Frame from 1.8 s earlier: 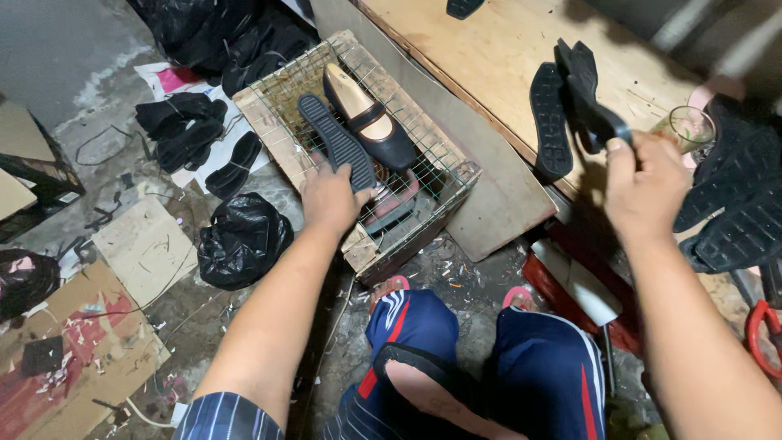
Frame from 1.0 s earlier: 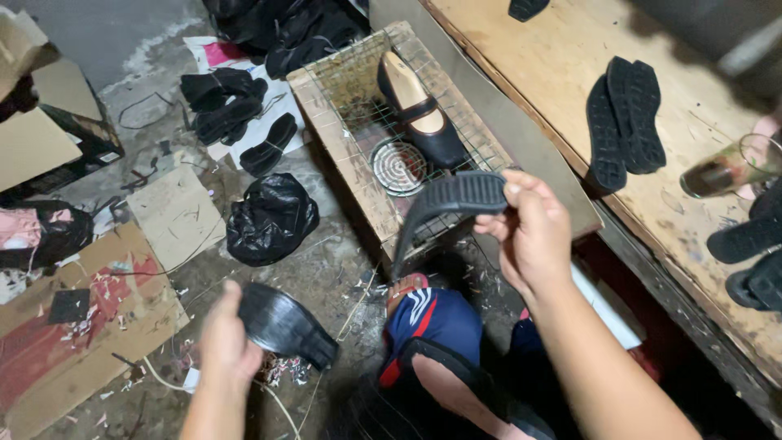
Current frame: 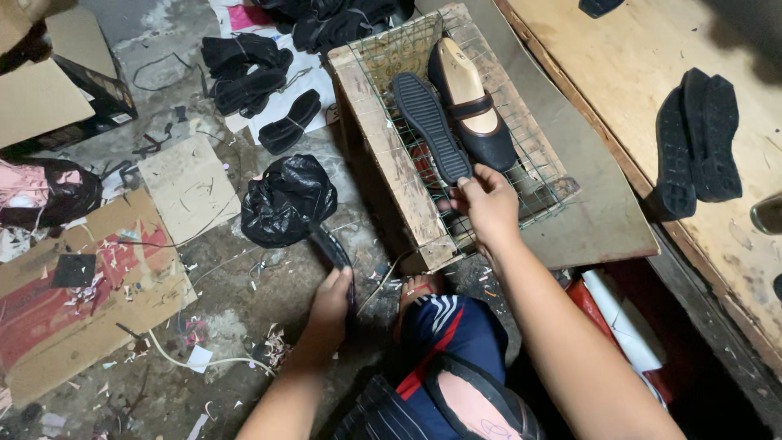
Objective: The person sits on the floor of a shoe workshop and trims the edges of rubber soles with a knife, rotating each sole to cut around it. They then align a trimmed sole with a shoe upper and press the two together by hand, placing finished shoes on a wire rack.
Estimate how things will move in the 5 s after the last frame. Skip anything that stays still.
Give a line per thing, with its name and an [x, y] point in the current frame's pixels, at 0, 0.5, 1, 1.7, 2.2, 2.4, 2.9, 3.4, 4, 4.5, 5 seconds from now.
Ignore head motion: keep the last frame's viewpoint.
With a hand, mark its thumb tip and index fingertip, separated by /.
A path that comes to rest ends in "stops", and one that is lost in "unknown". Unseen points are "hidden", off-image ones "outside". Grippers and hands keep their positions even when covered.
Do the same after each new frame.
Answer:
black ribbed rubber sole: [337, 262] [378, 205] hidden hidden hidden hidden hidden hidden [371, 174] stops
left hand: [349, 267]/[360, 259] [402, 206]/[383, 186] [418, 184]/[405, 177] [420, 181]/[409, 173] [422, 177]/[412, 168] [424, 173]/[415, 163] [406, 166]/[404, 158] [403, 166]/[402, 170] [380, 171]/[402, 168] [379, 170]/[400, 170] [383, 171]/[398, 176]
right hand: [464, 178]/[472, 164] [615, 370]/[634, 355] [594, 366]/[621, 349] [592, 365]/[620, 347] [591, 365]/[618, 347] [589, 365]/[617, 348] [588, 364]/[613, 348] [585, 362]/[610, 349] stops

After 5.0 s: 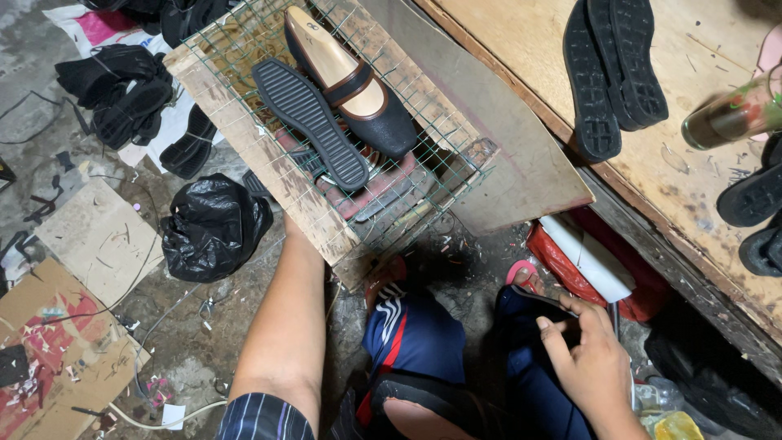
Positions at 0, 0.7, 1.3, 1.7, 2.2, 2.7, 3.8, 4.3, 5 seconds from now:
black ribbed rubber sole: [281, 176] [346, 361] [621, 430] [518, 391] [441, 413] [438, 413] [390, 339] [371, 309] [404, 347]
black shoe upper with brown strap on a last: [433, 413] [434, 394] [453, 379] [412, 342] [415, 369] [414, 366] [384, 330] [369, 318] [404, 327]
left hand: [293, 170]/[311, 171] [370, 421]/[379, 380] [421, 387]/[407, 342] [413, 379]/[404, 294] outside/[427, 321] [442, 420]/[431, 323] [321, 271]/[326, 250] [295, 246]/[300, 245] [340, 325]/[330, 302]
right hand: [542, 323]/[564, 299] [491, 438]/[463, 373] [630, 434]/[620, 390] [534, 411]/[523, 368] [452, 388]/[444, 366] [450, 390]/[442, 368] [451, 410]/[439, 348] [438, 374]/[440, 321] [480, 418]/[492, 348]

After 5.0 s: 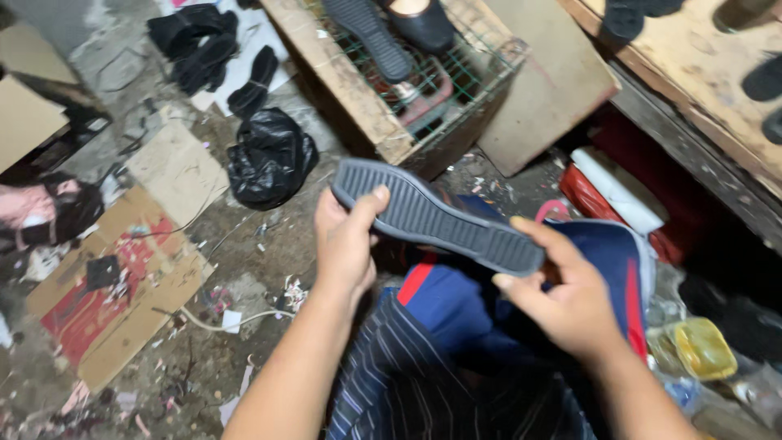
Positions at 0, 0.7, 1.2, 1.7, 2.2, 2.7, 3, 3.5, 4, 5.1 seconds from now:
black ribbed rubber sole: [437, 221] [553, 324] [535, 325] [510, 326] [508, 324] [506, 327] [507, 327] [492, 326] [481, 283] [483, 294]
black shoe upper with brown strap on a last: [437, 226] [547, 296] [527, 297] [495, 293] [491, 292] [488, 296] [488, 298] [483, 277] [475, 262] [484, 270]
left hand: [382, 196]/[374, 183] [478, 340]/[505, 282] [600, 231]/[605, 250] [517, 216]/[525, 236] [514, 221]/[523, 239] [509, 224]/[519, 243] [506, 233]/[526, 234] [500, 310]/[498, 228] [468, 292]/[471, 236] [454, 289]/[466, 251]
right hand: [503, 286]/[517, 227] [625, 327]/[636, 294] [609, 317]/[617, 283] [542, 315]/[559, 268] [543, 313]/[554, 276] [539, 318]/[546, 281] [533, 321]/[547, 284] [507, 320]/[521, 285] [484, 296]/[485, 258] [481, 298]/[497, 271]

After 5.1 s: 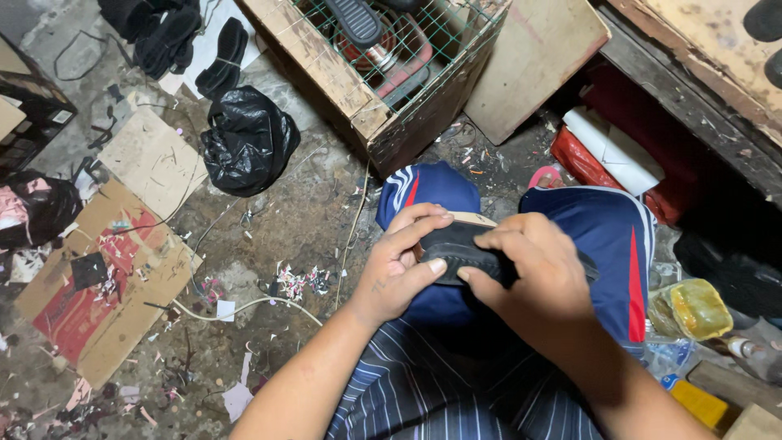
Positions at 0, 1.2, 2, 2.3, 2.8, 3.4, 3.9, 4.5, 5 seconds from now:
black ribbed rubber sole: [470, 270] [482, 261] [475, 262] [462, 266] [502, 209] [513, 196] [508, 202] [534, 197] [495, 290]
black shoe upper with brown strap on a last: [470, 244] [484, 236] [477, 237] [466, 242] [492, 228] [504, 225] [500, 231] [509, 216] [490, 262]
left hand: [440, 266]/[451, 225] [448, 251]/[449, 218] [447, 257]/[448, 218] [448, 269]/[446, 221] [477, 165]/[478, 180] [484, 154]/[477, 179] [483, 155]/[475, 185] [459, 155]/[460, 144] [528, 227]/[535, 228]
right hand: [469, 275]/[483, 245] [505, 272]/[526, 248] [496, 270]/[508, 239] [482, 266]/[504, 239] [503, 250]/[510, 202] [537, 230]/[532, 204] [539, 246]/[531, 221] [531, 271]/[561, 181] [573, 296]/[594, 244]

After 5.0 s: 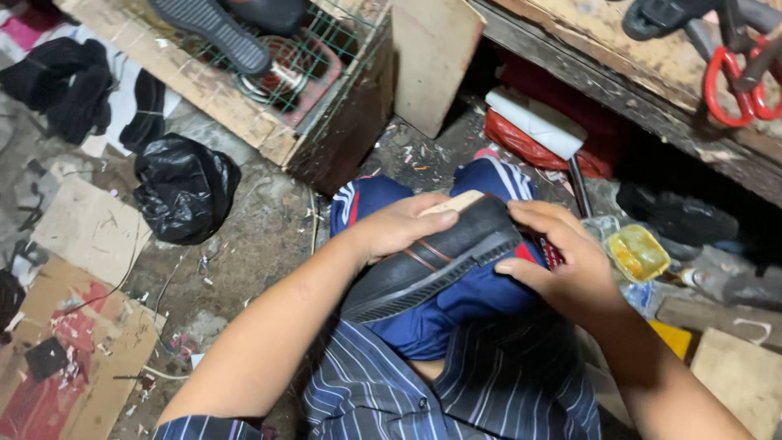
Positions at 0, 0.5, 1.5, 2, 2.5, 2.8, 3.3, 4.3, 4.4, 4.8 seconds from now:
black ribbed rubber sole: [437, 282] [437, 286] [423, 290] [422, 286] [420, 296] [419, 291] [416, 298] [489, 272] [469, 276] [430, 218]
black shoe upper with brown strap on a last: [428, 257] [427, 259] [418, 262] [419, 261] [422, 263] [422, 259] [421, 262] [458, 247] [442, 250] [436, 252]
left hand: [453, 215]/[466, 213] [453, 234]/[461, 215] [454, 229]/[460, 222] [454, 229]/[458, 224] [458, 223]/[467, 219] [455, 220]/[464, 222] [455, 219]/[463, 223] [499, 328]/[439, 185] [497, 309]/[436, 197] [362, 221]/[341, 183]
right hand: [507, 271]/[514, 217] [505, 263]/[509, 235] [476, 275]/[476, 241] [472, 262]/[484, 222] [457, 280]/[459, 261] [452, 272]/[454, 243] [440, 287]/[445, 270] [465, 290]/[506, 210] [448, 293]/[482, 225] [464, 313]/[486, 260]

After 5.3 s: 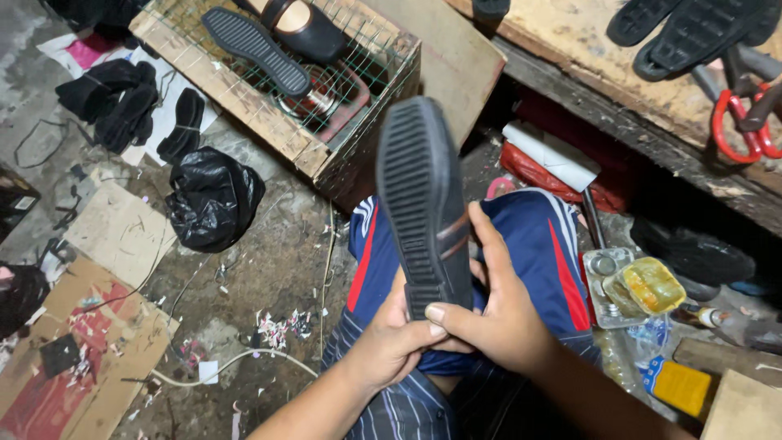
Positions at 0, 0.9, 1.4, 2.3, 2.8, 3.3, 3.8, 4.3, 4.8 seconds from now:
black ribbed rubber sole: [413, 208] [430, 295] [456, 306] [482, 308] [489, 272] [487, 271] [472, 293] [454, 297] [433, 298]
black shoe upper with brown strap on a last: [450, 226] [456, 302] [448, 273] [480, 278] [484, 249] [485, 249] [469, 268] [453, 271] [436, 265]
left hand: [438, 324]/[439, 251] [325, 226]/[419, 206] [463, 324]/[463, 245] [494, 322]/[498, 256] [491, 288]/[495, 222] [487, 282]/[490, 217] [459, 299]/[464, 251] [450, 298]/[442, 258] [415, 283]/[413, 248]
right hand: [434, 312]/[477, 206] [463, 347]/[445, 265] [478, 323]/[496, 258] [493, 307]/[497, 278] [510, 283]/[514, 247] [506, 286]/[518, 259] [478, 299]/[493, 276] [462, 305]/[478, 280] [442, 301]/[451, 270]

